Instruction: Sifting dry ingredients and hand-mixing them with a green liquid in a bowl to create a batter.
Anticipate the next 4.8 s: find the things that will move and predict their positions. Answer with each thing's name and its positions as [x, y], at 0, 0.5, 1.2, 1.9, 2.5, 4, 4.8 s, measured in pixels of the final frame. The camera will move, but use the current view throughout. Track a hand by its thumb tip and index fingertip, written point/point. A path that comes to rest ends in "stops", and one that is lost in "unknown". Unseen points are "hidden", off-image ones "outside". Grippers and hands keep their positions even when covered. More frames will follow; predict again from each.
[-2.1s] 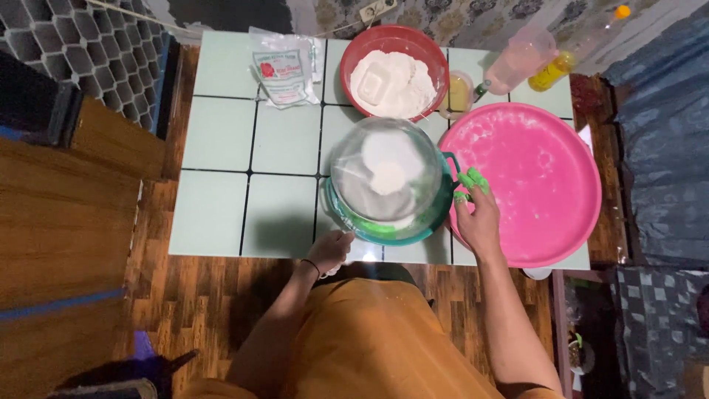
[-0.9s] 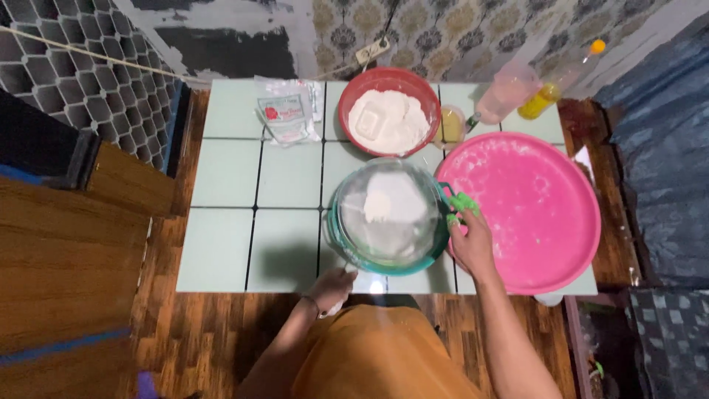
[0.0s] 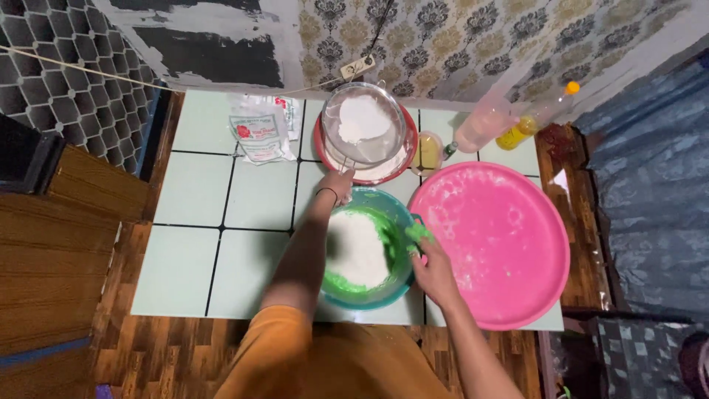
left hand: [355, 172]/[351, 185] [331, 174]/[315, 167] [303, 250]/[299, 248] [300, 241]/[297, 234] stops
right hand: [408, 250]/[407, 235] [394, 249]/[392, 241] [330, 274]/[332, 260] [334, 278]/[331, 266] [342, 275]/[333, 267] [341, 246]/[345, 240] [341, 280]/[343, 278]

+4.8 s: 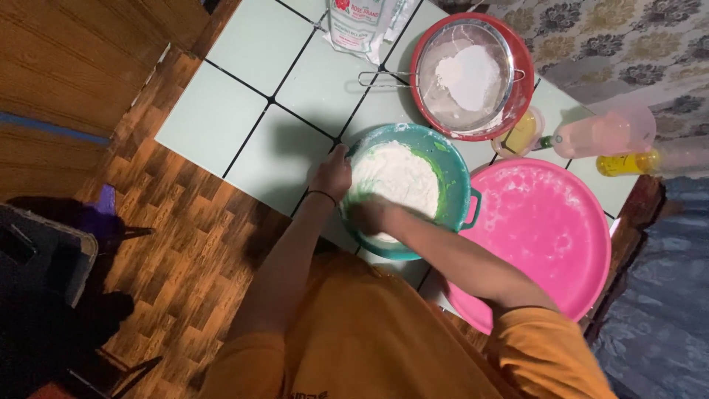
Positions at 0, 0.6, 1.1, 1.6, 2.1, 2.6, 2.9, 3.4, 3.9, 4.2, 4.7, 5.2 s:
right hand: [364, 216]/[366, 215] [411, 213]/[420, 216] [388, 224]/[393, 219] [355, 199]/[366, 190] [384, 193]/[390, 189] [401, 202]/[408, 190] [362, 211]/[375, 195] [398, 189]/[403, 187] [382, 178]/[374, 166] [391, 219]/[396, 213] [379, 229]/[376, 219] [387, 220]/[386, 207]

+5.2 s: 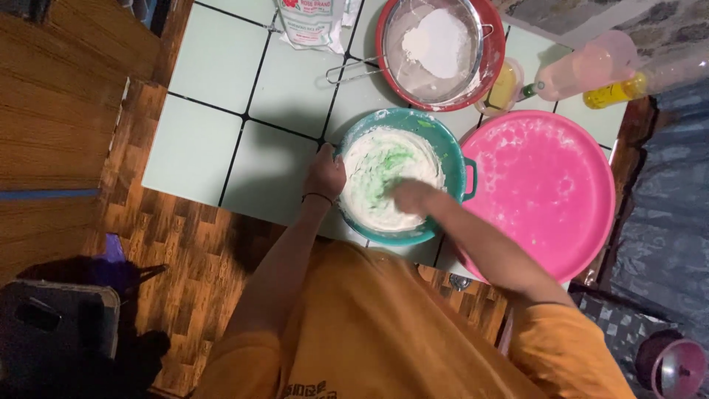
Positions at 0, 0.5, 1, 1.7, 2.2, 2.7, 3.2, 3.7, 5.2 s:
right hand: [393, 210]/[389, 196] [366, 195]/[381, 175] [402, 191]/[407, 182] [375, 215]/[373, 204] [354, 190]/[356, 169] [363, 167]/[368, 166] [384, 177]/[386, 178] [368, 191]/[367, 193] [372, 197]/[374, 195]

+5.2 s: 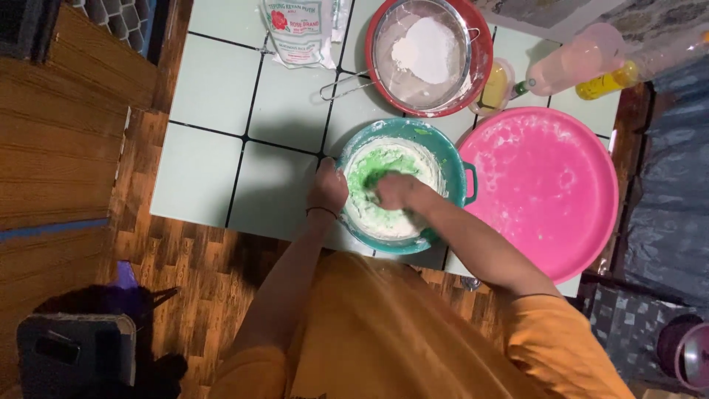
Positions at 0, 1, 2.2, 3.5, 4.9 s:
right hand: [375, 206]/[377, 203] [363, 185]/[381, 166] [406, 219]/[405, 187] [378, 215]/[369, 210] [390, 178]/[394, 170]

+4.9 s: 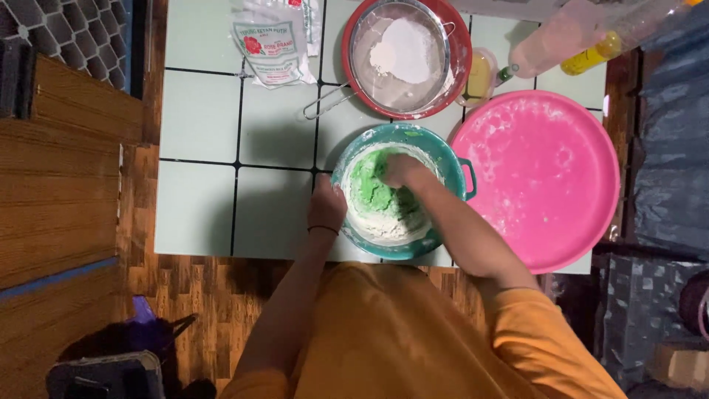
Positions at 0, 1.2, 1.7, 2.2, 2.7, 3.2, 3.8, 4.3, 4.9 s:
left hand: [335, 184]/[330, 179] [335, 183]/[329, 180] [336, 185]/[331, 177] [334, 181]/[332, 183] [335, 182]/[332, 186] [338, 182]/[334, 186] [338, 181]/[332, 178] [337, 178]/[330, 173] [354, 194]/[361, 168]
right hand: [389, 182]/[392, 173] [360, 218]/[378, 192] [407, 210]/[413, 210] [392, 181]/[385, 165] [364, 226]/[388, 203] [403, 197]/[403, 186] [404, 204]/[399, 195] [401, 212]/[394, 204] [373, 209]/[373, 178]

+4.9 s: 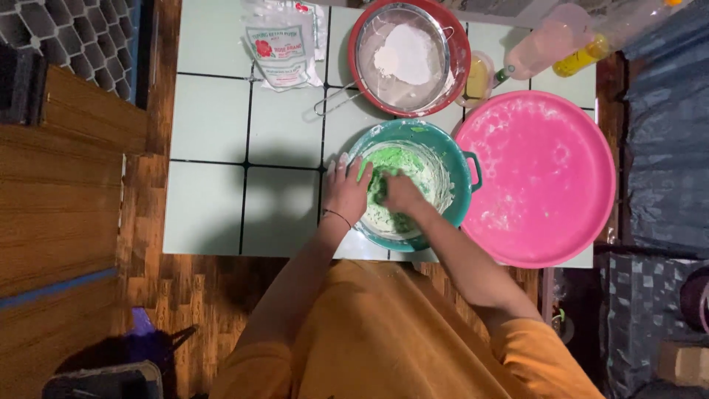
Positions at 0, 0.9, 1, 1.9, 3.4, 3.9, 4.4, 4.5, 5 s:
left hand: [363, 188]/[370, 162] [354, 185]/[363, 161] [353, 187]/[359, 159] [353, 184]/[358, 156] [352, 188]/[356, 168] [347, 186]/[347, 164] [361, 210]/[344, 183] [359, 211]/[344, 182] [350, 185]/[353, 160]
right hand: [381, 205]/[380, 175] [399, 201]/[399, 173] [402, 204]/[409, 170] [397, 203]/[390, 191] [393, 199]/[390, 171] [391, 198]/[389, 168] [407, 190]/[392, 173] [413, 195]/[396, 182] [405, 216]/[394, 194]

